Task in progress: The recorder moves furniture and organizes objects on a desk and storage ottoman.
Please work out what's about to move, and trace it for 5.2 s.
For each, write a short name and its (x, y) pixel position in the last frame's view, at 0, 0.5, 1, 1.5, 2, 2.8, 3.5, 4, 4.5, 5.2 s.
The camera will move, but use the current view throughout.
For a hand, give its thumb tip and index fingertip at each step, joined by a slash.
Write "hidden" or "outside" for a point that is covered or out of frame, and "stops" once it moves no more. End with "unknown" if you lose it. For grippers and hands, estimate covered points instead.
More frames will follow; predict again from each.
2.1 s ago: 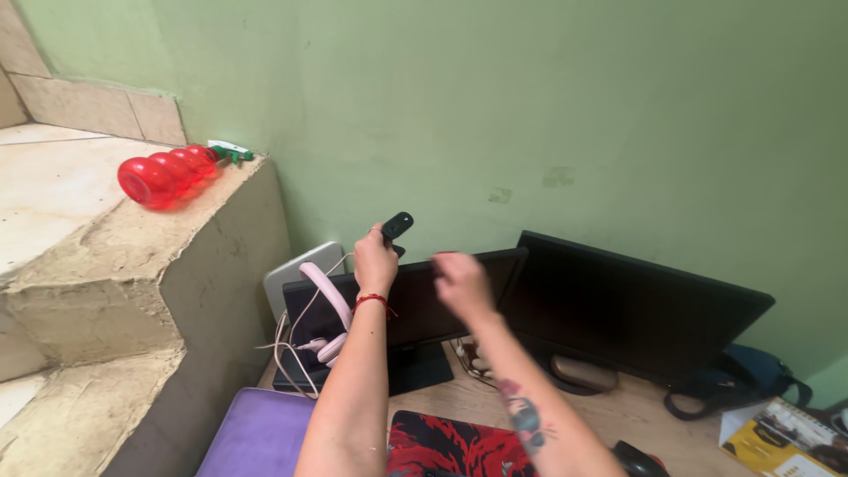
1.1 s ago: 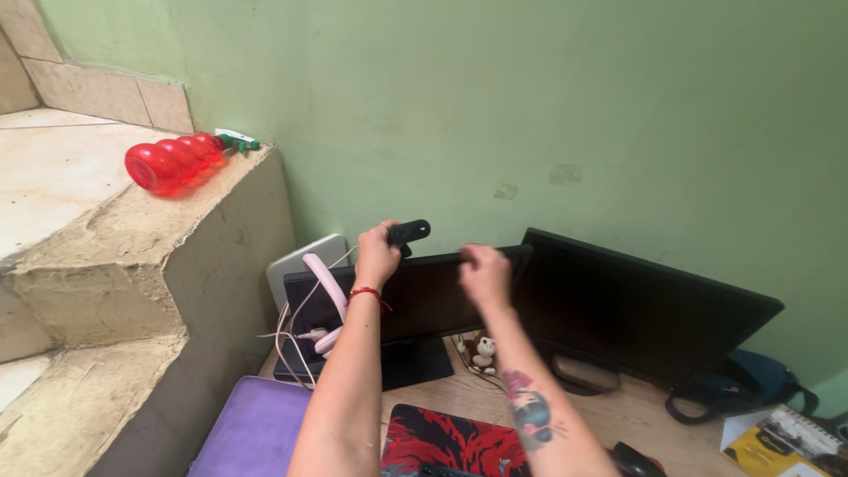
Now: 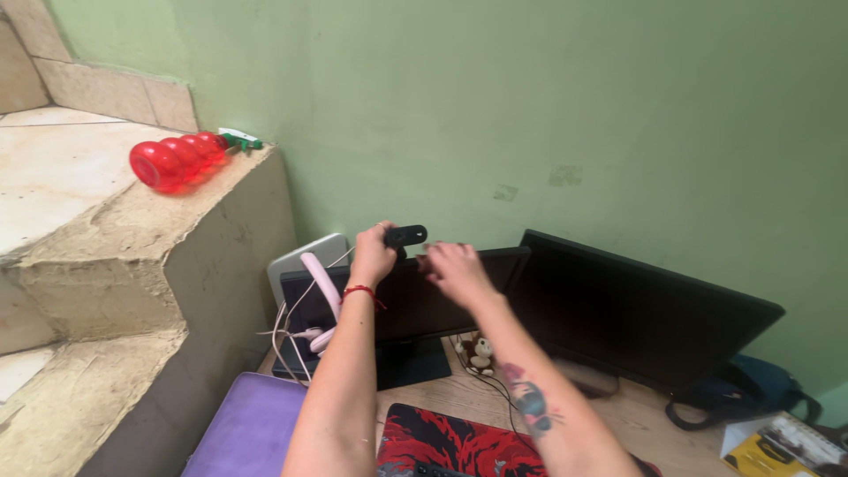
black webcam: (404, 237) (406, 243) (407, 241) (406, 240) (406, 242) (438, 253) stops
brown cleaning cloth: (425, 264) (463, 263) (468, 265) (408, 269) (483, 259) (461, 263) (458, 268) (470, 263) (474, 263) (449, 274)
left hand: (391, 241)/(397, 228) (387, 247)/(400, 231) (390, 246)/(401, 230) (387, 247)/(400, 230) (389, 245)/(400, 230) (419, 252)/(436, 235) (410, 254)/(431, 238) (405, 255)/(427, 239) (403, 253)/(424, 238) (418, 245)/(425, 240)
right hand: (430, 280)/(428, 248) (470, 273)/(466, 246) (475, 274)/(471, 245) (412, 278)/(418, 254) (488, 265)/(484, 243) (455, 264)/(452, 244) (455, 272)/(452, 250) (477, 270)/(470, 250) (477, 271)/(475, 248) (447, 280)/(450, 254)

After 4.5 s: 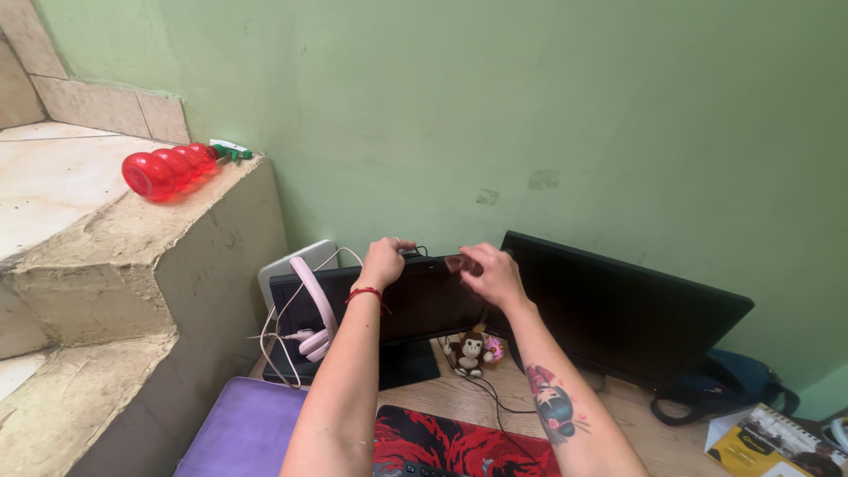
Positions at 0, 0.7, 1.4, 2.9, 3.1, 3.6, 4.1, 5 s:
black webcam: (419, 262) (423, 262) (424, 266) (425, 267) (423, 258) (412, 259) (418, 256) (465, 244)
brown cleaning cloth: (461, 265) (437, 276) (437, 284) (429, 409) stops
left hand: (392, 257)/(412, 243) (406, 249)/(413, 244) (421, 257)/(416, 248) (422, 314)/(425, 292) (404, 289)/(405, 270) (387, 259)/(400, 236) (399, 260)/(404, 225) (449, 246)/(451, 224)
right hand: (463, 272)/(460, 250) (434, 282)/(436, 256) (432, 292)/(438, 259) (435, 314)/(441, 277) (430, 300)/(440, 262) (420, 286)/(425, 242) (430, 274)/(427, 247) (465, 258)/(474, 238)

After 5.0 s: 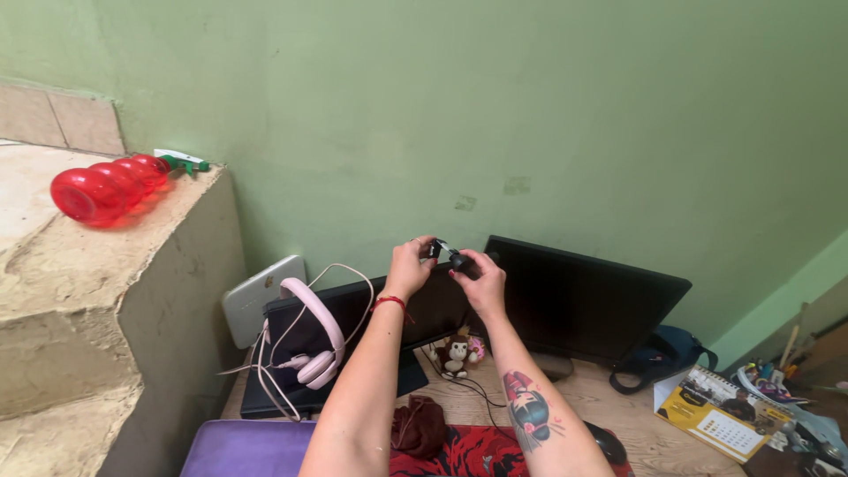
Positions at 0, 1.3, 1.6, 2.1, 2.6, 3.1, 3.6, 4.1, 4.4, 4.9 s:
left hand: (433, 260)/(433, 237) (420, 272)/(437, 255) (419, 273)/(435, 259) (420, 271)/(434, 255) (444, 259)/(434, 258) (440, 256)/(426, 262) (442, 252)/(424, 241) (438, 261)/(436, 250) (404, 259)/(407, 250) (298, 296)/(297, 286)
right hand: (452, 272)/(460, 251) (457, 287)/(455, 271) (458, 290)/(455, 270) (463, 292)/(462, 272) (462, 295)/(463, 272) (461, 288)/(459, 270) (466, 300)/(473, 267) (451, 300)/(461, 270) (414, 299)/(419, 273) (360, 310)/(376, 293)

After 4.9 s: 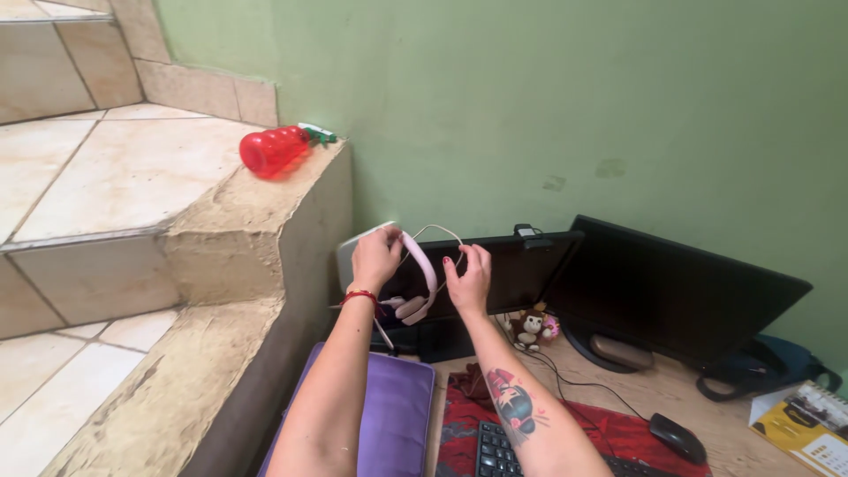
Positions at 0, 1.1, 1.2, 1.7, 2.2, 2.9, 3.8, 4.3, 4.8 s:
pink wired headset: (417, 277) (366, 275) (362, 282) (411, 343) (427, 372) (281, 383) (334, 355) (335, 372) (343, 371)
left hand: (399, 239)/(399, 232) (347, 244)/(341, 230) (341, 247)/(338, 237) (367, 306)/(365, 298) (381, 336)/(379, 321) (307, 341)/(323, 311) (353, 344)/(360, 322) (360, 404)/(371, 367) (376, 410)/(374, 367)
right hand: (446, 258)/(460, 246) (368, 250)/(374, 243) (367, 257)/(373, 250) (422, 306)/(421, 298) (447, 346)/(444, 337) (433, 367)/(441, 346) (393, 367)/(397, 345) (393, 395)/(389, 373) (399, 400)/(397, 370)

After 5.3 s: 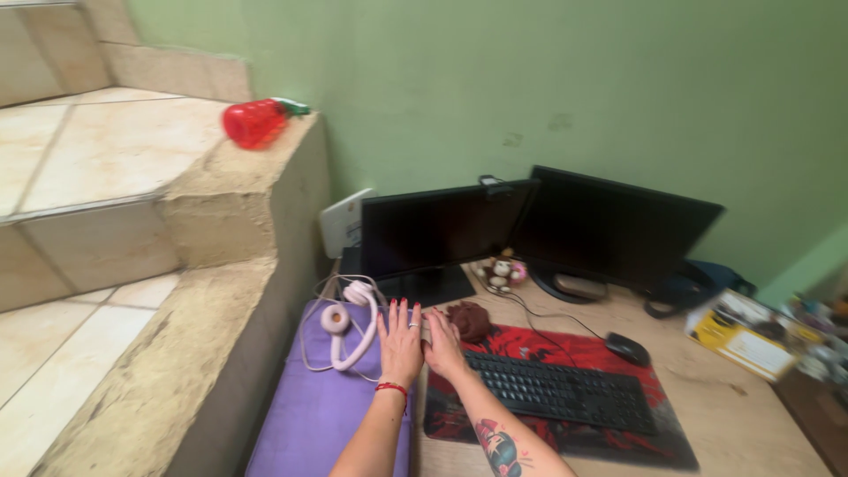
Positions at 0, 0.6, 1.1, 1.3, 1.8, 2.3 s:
left hand: (414, 335)/(415, 303) (530, 392)/(547, 361) (575, 448)/(588, 398) (580, 444)/(589, 388) (576, 436)/(580, 379) (609, 411)/(612, 353)
right hand: (424, 340)/(425, 311) (536, 403)/(555, 374) (583, 446)/(630, 431) (584, 443)/(638, 435) (577, 437)/(631, 430) (604, 418)/(659, 409)

